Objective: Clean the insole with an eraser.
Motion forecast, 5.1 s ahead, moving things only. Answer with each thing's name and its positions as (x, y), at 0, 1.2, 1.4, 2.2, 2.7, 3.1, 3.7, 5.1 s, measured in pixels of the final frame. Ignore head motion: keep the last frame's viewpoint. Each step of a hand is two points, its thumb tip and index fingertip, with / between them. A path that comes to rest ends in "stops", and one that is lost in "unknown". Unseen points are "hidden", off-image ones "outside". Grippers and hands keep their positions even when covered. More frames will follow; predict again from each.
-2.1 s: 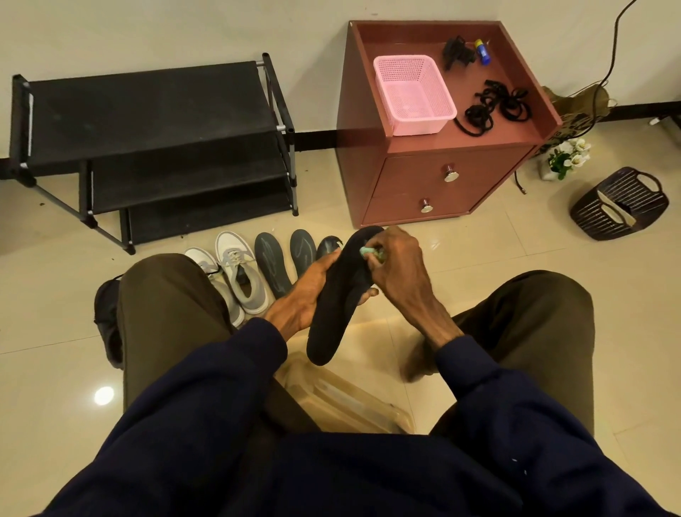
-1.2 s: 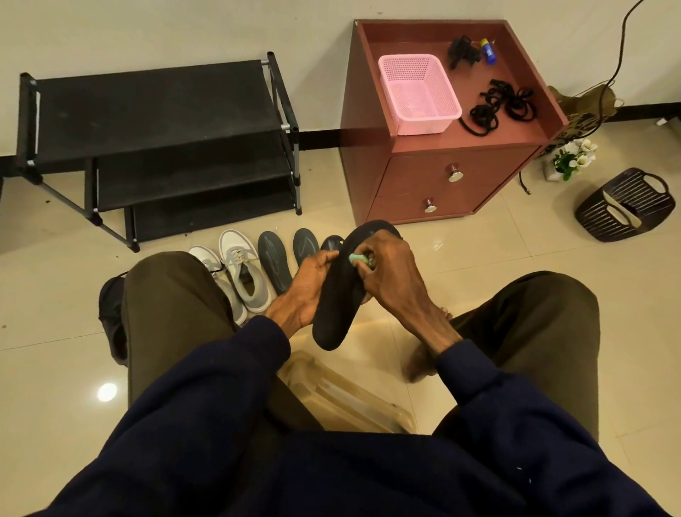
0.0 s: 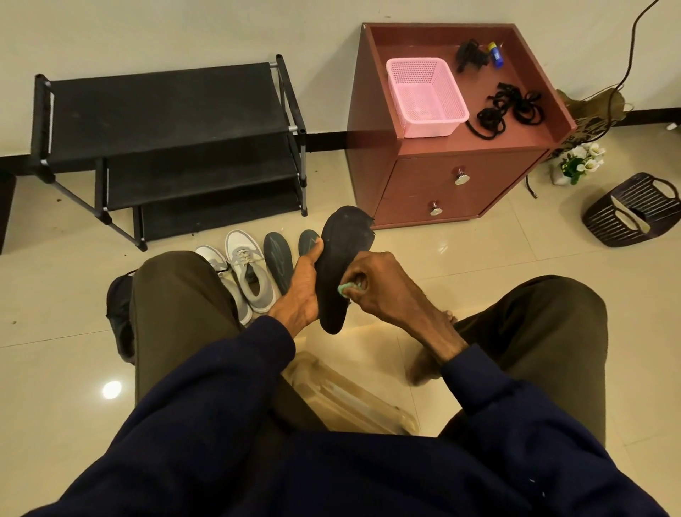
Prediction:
black insole with a small notch: (338, 267) (373, 301) (374, 313) stops
black insole with a torn toe: (341, 248) (341, 248) (341, 248) (341, 248) (350, 250) (378, 205) (374, 233) (386, 251)
small mint-green eraser: (348, 288) (397, 295) (394, 303) (380, 314) (386, 299) (396, 229) (362, 261) (360, 292)
left hand: (326, 242)/(346, 250) (364, 279)/(371, 273) (369, 287)/(373, 281) (348, 294)/(326, 280) (351, 286)/(332, 271) (366, 239)/(374, 215) (341, 226)/(372, 243) (355, 244)/(383, 261)
right hand: (341, 293)/(339, 286) (396, 296)/(400, 293) (391, 303)/(396, 300) (378, 313)/(384, 311) (382, 296)/(387, 295) (393, 228)/(393, 225) (354, 270)/(350, 261) (365, 283)/(364, 278)

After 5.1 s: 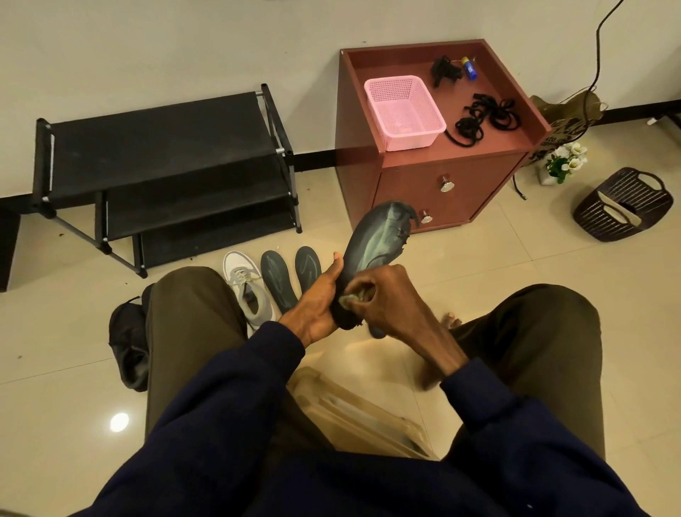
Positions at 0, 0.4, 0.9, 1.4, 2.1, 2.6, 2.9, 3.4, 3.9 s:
small mint-green eraser: (349, 301) (367, 275) (365, 277) (360, 290) (378, 271) (374, 276) (368, 289) (372, 280) (363, 291)
right hand: (353, 291)/(352, 287) (365, 279)/(362, 270) (365, 279)/(361, 270) (357, 297)/(351, 291) (379, 276)/(375, 268) (367, 286)/(362, 280) (370, 293)/(363, 289) (366, 287)/(362, 283) (359, 295)/(354, 292)

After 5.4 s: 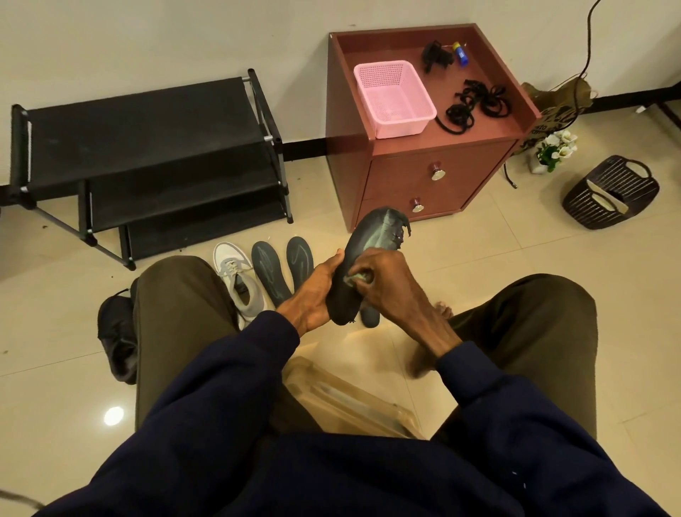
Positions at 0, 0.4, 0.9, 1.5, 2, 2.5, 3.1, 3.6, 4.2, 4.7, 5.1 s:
black insole with a torn toe: (359, 254) (360, 257) (355, 259) (358, 273) (355, 269) (350, 249) (354, 254) (353, 256) (351, 271) (349, 276) (350, 278)
small mint-green eraser: (358, 278) (351, 283) (364, 265) (375, 252) (365, 261) (346, 284) (361, 266) (364, 263) (367, 258) (361, 266) (371, 259)
left hand: (344, 253)/(366, 263) (344, 253)/(366, 265) (345, 252)/(367, 263) (350, 257)/(371, 266) (347, 253)/(368, 264) (333, 245)/(357, 255) (341, 247)/(366, 255) (337, 247)/(365, 252) (340, 246)/(365, 257) stops
right hand: (360, 275)/(355, 270) (353, 278)/(348, 274) (365, 264)/(361, 262) (373, 252)/(372, 242) (358, 269)/(355, 262) (346, 287)/(340, 285) (362, 266)/(364, 257) (359, 272)/(360, 256) (359, 264)/(360, 258) (357, 269)/(356, 266) (366, 260)/(367, 256)

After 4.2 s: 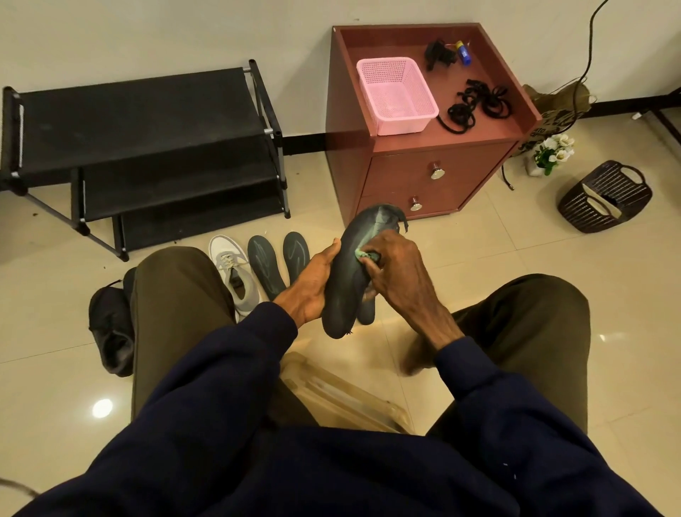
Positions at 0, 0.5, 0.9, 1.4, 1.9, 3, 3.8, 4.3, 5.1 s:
black insole with a torn toe: (350, 268) (348, 272) (349, 274) (348, 277) (344, 283) (350, 274) (351, 273) (351, 279) (350, 274)
small mint-green eraser: (367, 255) (360, 262) (371, 255) (361, 259) (351, 272) (387, 252) (379, 247) (379, 248) (372, 254)
right hand: (359, 260)/(359, 255) (357, 266)/(356, 263) (366, 257)/(366, 252) (353, 266)/(353, 262) (346, 272)/(344, 267) (377, 257)/(378, 253) (374, 250)/(378, 248) (375, 249)/(379, 247) (366, 255)/(370, 252)

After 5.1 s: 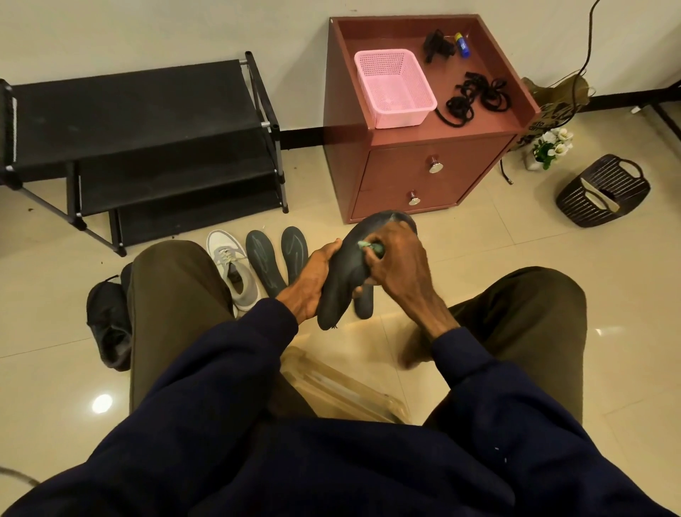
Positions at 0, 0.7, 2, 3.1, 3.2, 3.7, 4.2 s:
black insole with a torn toe: (348, 268) (341, 276) (341, 264) (353, 268) (346, 273) (354, 284) (346, 296)
small mint-green eraser: (370, 247) (349, 267) (342, 281) (371, 253) (358, 262) (380, 246) (368, 254)
right hand: (365, 249)/(368, 246) (346, 266)/(346, 263) (337, 284)/(335, 279) (360, 255)/(363, 255) (352, 264)/(353, 259) (370, 251)/(372, 243) (365, 259)/(363, 253)

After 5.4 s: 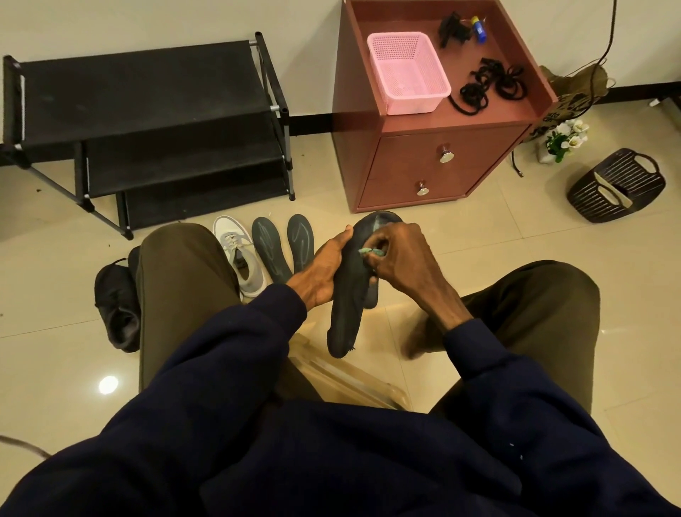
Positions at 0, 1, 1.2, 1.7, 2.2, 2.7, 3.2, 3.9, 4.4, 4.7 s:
small mint-green eraser: (371, 252) (381, 241) (357, 266) (376, 244) (363, 258) (371, 250) (361, 257) (390, 245) (360, 259) (391, 229)
right hand: (365, 254)/(364, 254) (377, 241)/(378, 238) (353, 266)/(353, 264) (377, 240)/(377, 236) (359, 260)/(357, 254) (365, 255)/(363, 243) (357, 258)/(356, 246) (387, 248)/(387, 242) (356, 264)/(352, 255) (383, 236)/(384, 227)

